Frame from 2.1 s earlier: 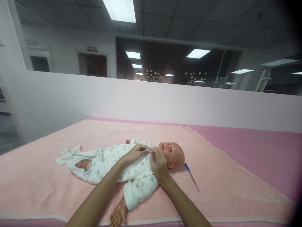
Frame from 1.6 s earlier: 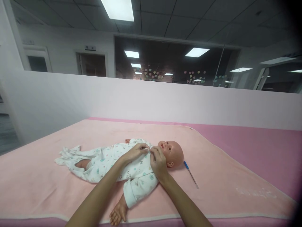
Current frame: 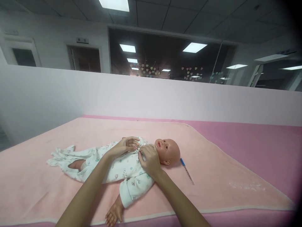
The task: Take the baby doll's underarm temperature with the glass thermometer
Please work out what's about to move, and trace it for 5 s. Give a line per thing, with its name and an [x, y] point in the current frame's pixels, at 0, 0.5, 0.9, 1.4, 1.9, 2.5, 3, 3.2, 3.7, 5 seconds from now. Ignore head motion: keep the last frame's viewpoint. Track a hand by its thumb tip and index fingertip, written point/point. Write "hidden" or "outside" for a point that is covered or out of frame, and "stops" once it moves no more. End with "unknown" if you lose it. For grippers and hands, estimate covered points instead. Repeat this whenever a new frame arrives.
left hand: [137, 149]/[140, 141] [136, 150]/[139, 142] [135, 150]/[139, 142] [135, 151]/[139, 143] [132, 149]/[135, 141] [133, 151]/[137, 142] [132, 156]/[138, 142] [131, 157]/[138, 141] [132, 158]/[140, 141] [131, 153]/[136, 141]
right hand: [141, 152]/[139, 153] [138, 153]/[137, 154] [135, 154]/[136, 155] [135, 156]/[135, 157] [134, 152]/[133, 153] [135, 153]/[133, 155] [136, 153]/[133, 152] [137, 153]/[133, 153] [139, 153]/[135, 155] [136, 155]/[133, 153]

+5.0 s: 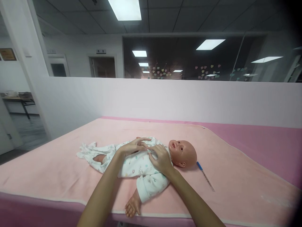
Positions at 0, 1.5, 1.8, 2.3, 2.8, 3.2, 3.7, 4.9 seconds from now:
left hand: [147, 150]/[151, 140] [139, 151]/[143, 146] [139, 150]/[143, 146] [140, 149]/[142, 147] [139, 150]/[141, 147] [136, 156]/[141, 147] [136, 157]/[142, 146] [136, 155]/[140, 148]
right hand: [151, 153]/[148, 151] [141, 152]/[138, 152] [141, 154]/[137, 151] [141, 153]/[139, 152] [141, 153]/[139, 152] [141, 152]/[139, 152] [141, 153]/[138, 151] [143, 152]/[139, 153]

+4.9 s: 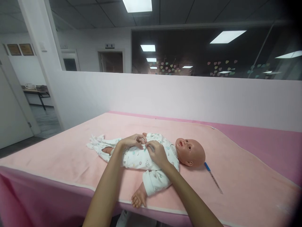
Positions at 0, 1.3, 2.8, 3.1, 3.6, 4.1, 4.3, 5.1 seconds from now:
glass thermometer with blue end: [213, 178] [213, 178] [191, 127] [165, 133] [167, 132] [185, 117] [222, 117] [167, 134]
left hand: [143, 150]/[146, 143] [144, 147]/[149, 142] [149, 135]/[153, 133] [152, 136]/[153, 131] [155, 137]/[157, 133] [155, 137]/[157, 136] [154, 136]/[156, 137] [154, 135]/[154, 138]
right hand: [150, 147]/[146, 148] [147, 149]/[143, 147] [210, 127]/[208, 127] [181, 131]/[179, 134] [172, 123]/[170, 132] [216, 89]/[202, 90] [223, 92]/[203, 111] [194, 112]/[186, 133]

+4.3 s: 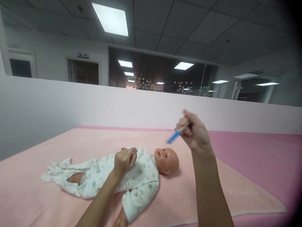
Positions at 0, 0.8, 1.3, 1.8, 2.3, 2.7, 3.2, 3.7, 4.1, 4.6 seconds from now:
glass thermometer with blue end: [181, 131] [145, 148] [187, 152] [188, 176] [188, 178] stops
left hand: [134, 150]/[136, 151] [135, 150]/[134, 152] [141, 155]/[141, 156] [151, 160]/[148, 161] [149, 158]/[150, 159] [145, 159]/[148, 159] [146, 157]/[150, 156] [145, 157]/[151, 153] [146, 158]/[152, 155] [138, 161]/[139, 160]
right hand: [181, 111]/[171, 125] [165, 126]/[161, 145] [188, 150]/[187, 153] [190, 177]/[189, 178] [177, 151]/[175, 151] [148, 153]/[145, 155] [149, 162]/[145, 158] [149, 158]/[146, 157] [149, 158]/[146, 156] [146, 163]/[141, 161]

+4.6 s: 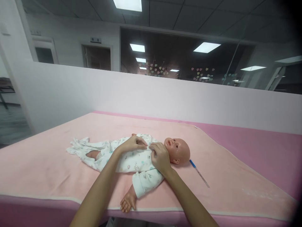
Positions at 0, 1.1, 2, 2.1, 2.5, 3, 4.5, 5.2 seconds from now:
left hand: [147, 148]/[148, 147] [144, 146]/[145, 144] [143, 147]/[145, 144] [140, 148]/[143, 145] [136, 148]/[140, 145] [136, 146]/[138, 142] stops
right hand: [155, 151]/[149, 148] [145, 149]/[143, 149] [147, 149]/[144, 150] [147, 150]/[144, 151] [135, 151]/[134, 152] [135, 149]/[134, 149] [136, 148]/[137, 146] [136, 148]/[134, 145]

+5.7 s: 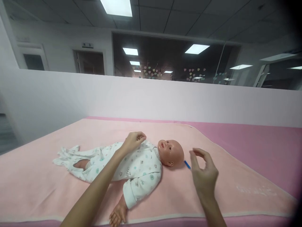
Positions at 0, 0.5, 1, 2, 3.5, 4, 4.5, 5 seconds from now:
glass thermometer with blue end: [190, 168] [194, 174] [198, 152] hidden hidden hidden hidden hidden
left hand: [146, 138]/[146, 139] [156, 151]/[155, 150] [147, 144]/[151, 142] [148, 138]/[149, 137] [149, 140]/[147, 140] [145, 139]/[146, 139] [146, 148]/[147, 139] [147, 144]/[142, 144]
right hand: [193, 154]/[193, 151] [199, 177]/[200, 182] [206, 157]/[205, 160] [152, 143]/[153, 143] [152, 144]/[152, 144] [153, 145]/[152, 147] [159, 153]/[157, 156] [157, 148]/[154, 149]

